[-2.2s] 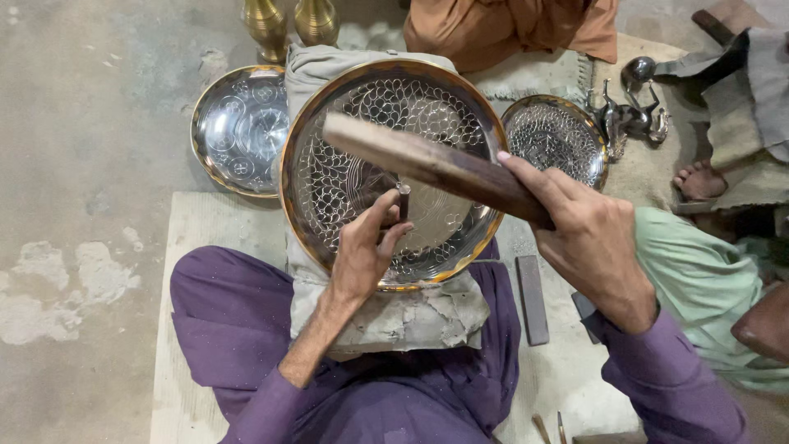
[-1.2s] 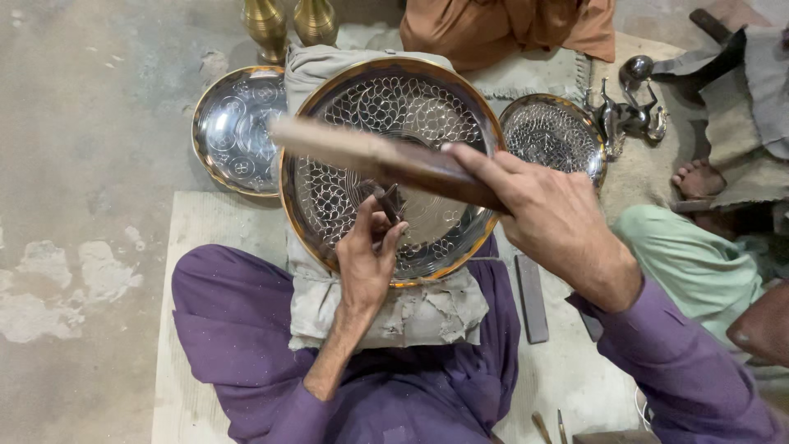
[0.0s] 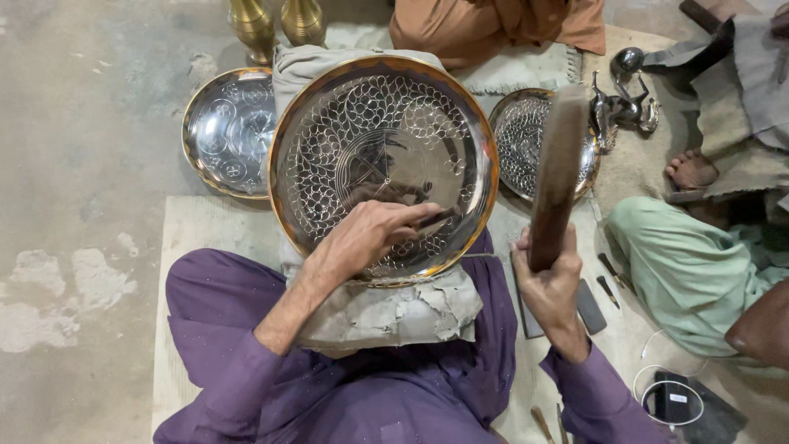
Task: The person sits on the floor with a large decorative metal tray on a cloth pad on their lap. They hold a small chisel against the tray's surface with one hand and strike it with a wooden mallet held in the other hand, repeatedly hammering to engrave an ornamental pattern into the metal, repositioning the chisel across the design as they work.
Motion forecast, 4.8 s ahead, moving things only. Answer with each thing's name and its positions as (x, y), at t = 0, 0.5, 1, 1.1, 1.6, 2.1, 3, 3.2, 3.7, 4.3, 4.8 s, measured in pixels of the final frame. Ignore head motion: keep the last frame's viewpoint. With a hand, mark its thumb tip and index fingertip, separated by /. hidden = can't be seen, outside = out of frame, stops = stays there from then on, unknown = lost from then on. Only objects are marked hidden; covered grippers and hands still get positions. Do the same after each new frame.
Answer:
wooden mallet stick: (557, 183) (502, 217) (512, 176) (479, 189) (454, 173) (437, 175) (414, 164) (441, 179) (470, 201) (546, 217) (555, 217)
small metal chisel: (434, 218) (414, 198) (421, 204) (423, 200) (408, 199) (388, 207) (390, 208) (405, 208) (431, 221) (424, 218) (432, 224)
left hand: (406, 237)/(438, 202) (406, 223)/(417, 183) (404, 228)/(422, 187) (404, 227)/(420, 185) (402, 225)/(401, 186) (393, 225)/(380, 189) (400, 228)/(386, 196) (404, 232)/(401, 195) (407, 239)/(426, 205) (406, 241)/(426, 201) (407, 244)/(429, 209)
right hand: (515, 242)/(532, 222) (529, 268)/(537, 233) (532, 242)/(541, 185) (540, 233)/(526, 182) (531, 209)/(500, 158) (498, 186)/(452, 148) (493, 181)/(454, 135) (522, 208)/(490, 167) (526, 254)/(524, 226) (531, 266)/(545, 247) (519, 264)/(533, 242)

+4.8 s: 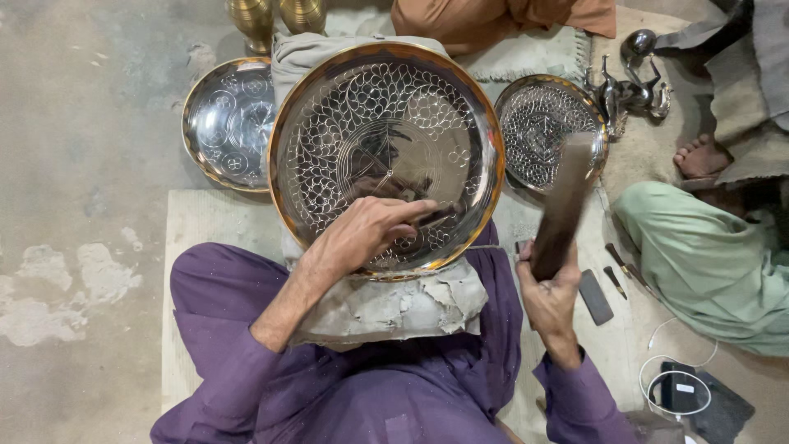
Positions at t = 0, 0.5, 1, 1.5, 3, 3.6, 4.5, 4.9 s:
wooden mallet stick: (562, 207) (580, 274) (536, 201) (547, 174) (422, 134) (370, 156) (450, 177) (541, 173)
small metal chisel: (436, 216) (445, 244) (397, 192) (424, 202) (385, 200) (368, 216) (410, 205) (427, 216)
left hand: (411, 237)/(433, 200) (413, 242)/(447, 227) (398, 219)/(395, 178) (406, 225)/(424, 185) (393, 221)/(377, 184) (391, 225)/(370, 214) (400, 229)/(403, 189) (409, 235)/(426, 200)
right hand: (525, 256)/(540, 234) (521, 267)/(544, 257) (513, 276)/(546, 234) (519, 246)/(541, 218) (499, 173)/(476, 113) (474, 192)/(429, 130) (529, 209)/(500, 164) (512, 236)/(524, 206)

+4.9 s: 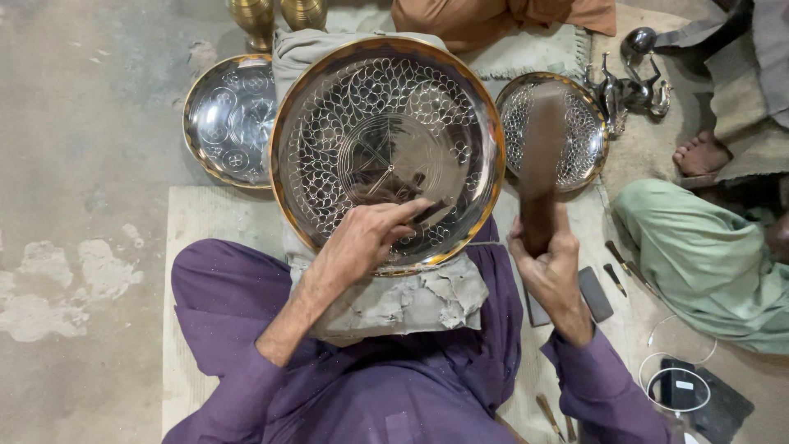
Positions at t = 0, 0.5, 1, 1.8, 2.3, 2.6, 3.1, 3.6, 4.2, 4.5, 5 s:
wooden mallet stick: (541, 170) (527, 262) (511, 229) (468, 126) (438, 126) (458, 165) (559, 255) (562, 265) (464, 160) (413, 160) (450, 170)
small metal chisel: (428, 212) (447, 237) (399, 195) (399, 201) (385, 202) (410, 207) (447, 237) (449, 240) (378, 205) (379, 206) (401, 203)
left hand: (409, 232)/(427, 196) (412, 243)/(446, 223) (397, 225)/(398, 180) (397, 225)/(391, 186) (390, 226)/(379, 192) (405, 228)/(411, 190) (411, 248)/(445, 226) (409, 242)/(446, 226) (392, 227)/(380, 194) (392, 228)/(375, 195) (399, 231)/(393, 193)
right hand: (512, 232)/(524, 203) (502, 276)/(515, 263) (511, 275)/(521, 245) (509, 197)/(513, 132) (506, 195)/(496, 129) (511, 223)/(515, 172) (498, 287)/(514, 274) (504, 284)/(518, 273) (523, 211)/(520, 159) (502, 174)/(465, 134) (527, 200)/(505, 159)

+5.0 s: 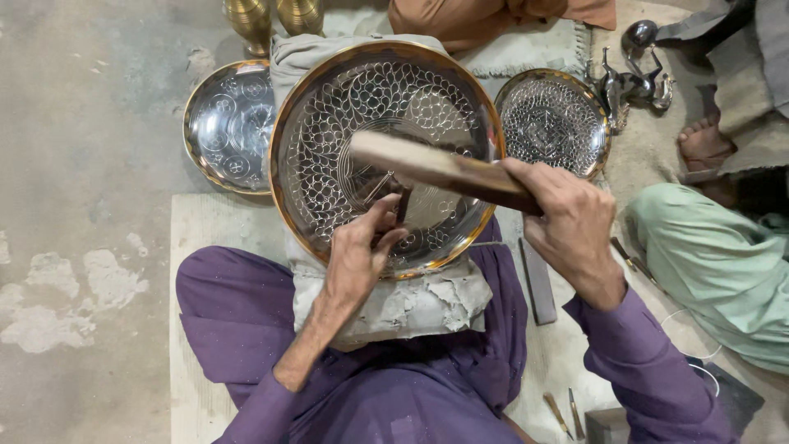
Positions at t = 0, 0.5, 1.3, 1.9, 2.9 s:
wooden mallet stick: (451, 171) (459, 177) (541, 260) (495, 189) (431, 171)
small metal chisel: (403, 205) (412, 204) (440, 240) (380, 206) (371, 216)
left hand: (402, 233)/(395, 195) (403, 234)/(407, 195) (414, 248)/(446, 225) (391, 232)/(380, 199) (387, 234)/(368, 203)
right hand: (529, 199)/(506, 158) (534, 215)/(517, 174) (521, 280)/(532, 264) (517, 246)/(531, 199) (484, 176)/(436, 139)

